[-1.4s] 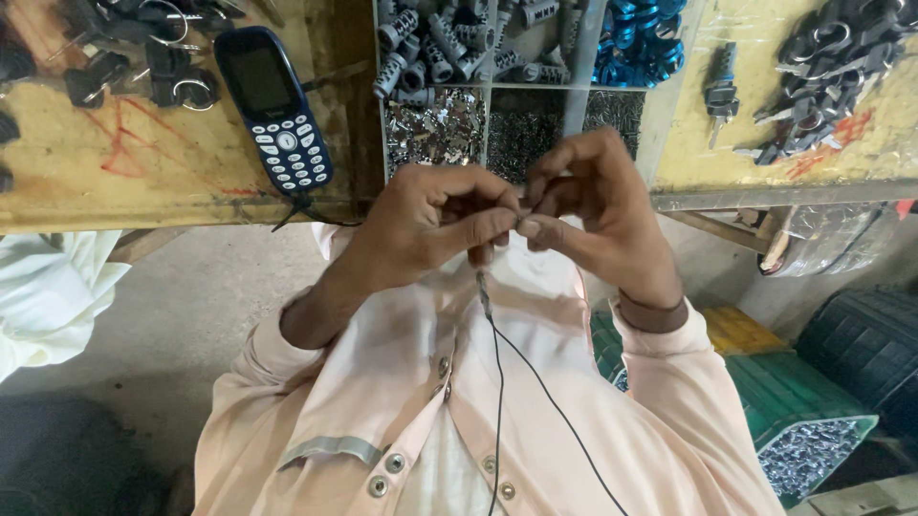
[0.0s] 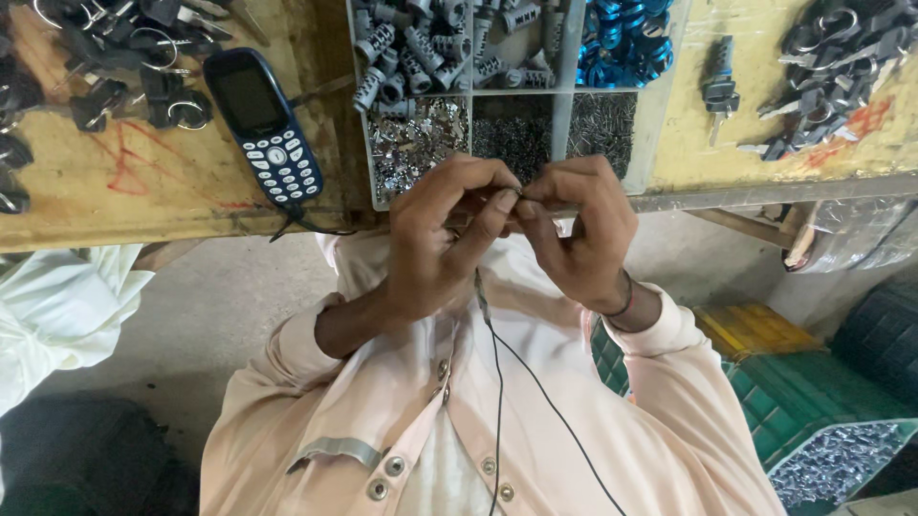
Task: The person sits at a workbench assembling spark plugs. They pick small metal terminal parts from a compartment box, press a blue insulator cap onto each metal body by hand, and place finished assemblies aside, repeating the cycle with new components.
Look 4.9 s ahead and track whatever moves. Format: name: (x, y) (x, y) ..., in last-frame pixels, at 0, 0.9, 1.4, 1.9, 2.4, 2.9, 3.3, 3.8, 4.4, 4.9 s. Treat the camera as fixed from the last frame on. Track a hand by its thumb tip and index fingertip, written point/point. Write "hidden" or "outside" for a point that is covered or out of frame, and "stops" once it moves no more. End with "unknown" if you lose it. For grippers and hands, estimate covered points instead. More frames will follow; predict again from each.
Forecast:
grey slotted metal cylinder: hidden hidden (545, 12) (527, 173) (515, 177) (509, 179) (508, 184) (507, 195) (511, 197) (522, 222)
left hand: (508, 197)/(509, 184) (497, 190)/(501, 186) (501, 190)/(505, 188) (503, 182)/(499, 183) (497, 185)/(486, 187) (495, 183)/(481, 189) (503, 197)/(500, 160) (501, 206)/(504, 186) (499, 211)/(502, 186) (516, 229)/(517, 208)
right hand: (530, 193)/(545, 184) (539, 30)/(526, 13) (554, 39)/(555, 17) (541, 168)/(527, 136) (533, 166)/(518, 150) (536, 166)/(517, 153) (513, 200)/(520, 163) (683, 26)/(692, 17) (544, 217)/(528, 192) (553, 217)/(546, 206)

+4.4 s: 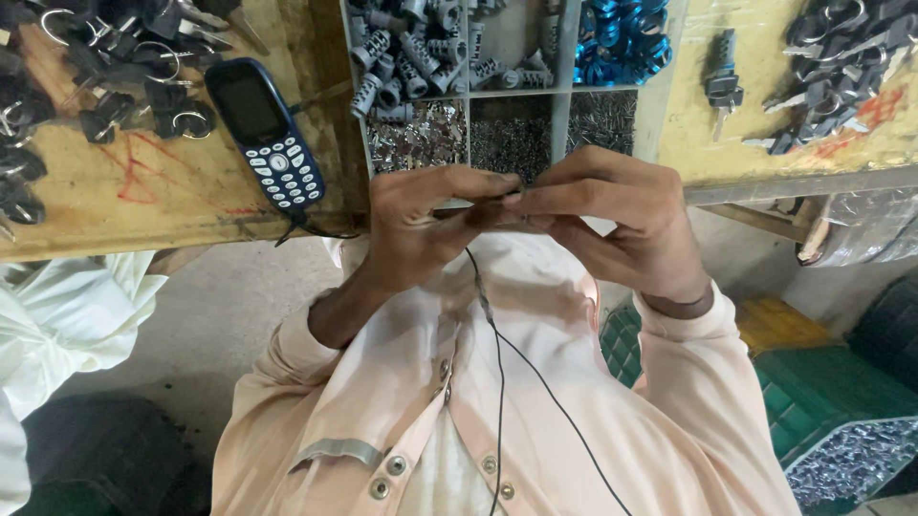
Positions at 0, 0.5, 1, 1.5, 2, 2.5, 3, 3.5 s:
grey slotted metal cylinder: (512, 196) (523, 221) (521, 252) (505, 256) (519, 333) (522, 202) hidden hidden
shiny blue cap: hidden hidden hidden (561, 243) (552, 223) (545, 205) (511, 218) (522, 228)
left hand: (501, 211)/(503, 185) (518, 228)/(519, 207) (500, 257)/(496, 237) (495, 260)/(492, 239) (497, 340)/(493, 325) (505, 229)/(496, 219) (501, 241)/(490, 231) (524, 225)/(525, 202)
right hand: (545, 216)/(529, 191) (555, 216)/(548, 204) (556, 247)/(562, 231) (557, 220)/(565, 206) (524, 153)/(529, 149) (556, 221)/(550, 190) (530, 220)/(533, 180) (680, 165)/(704, 127)

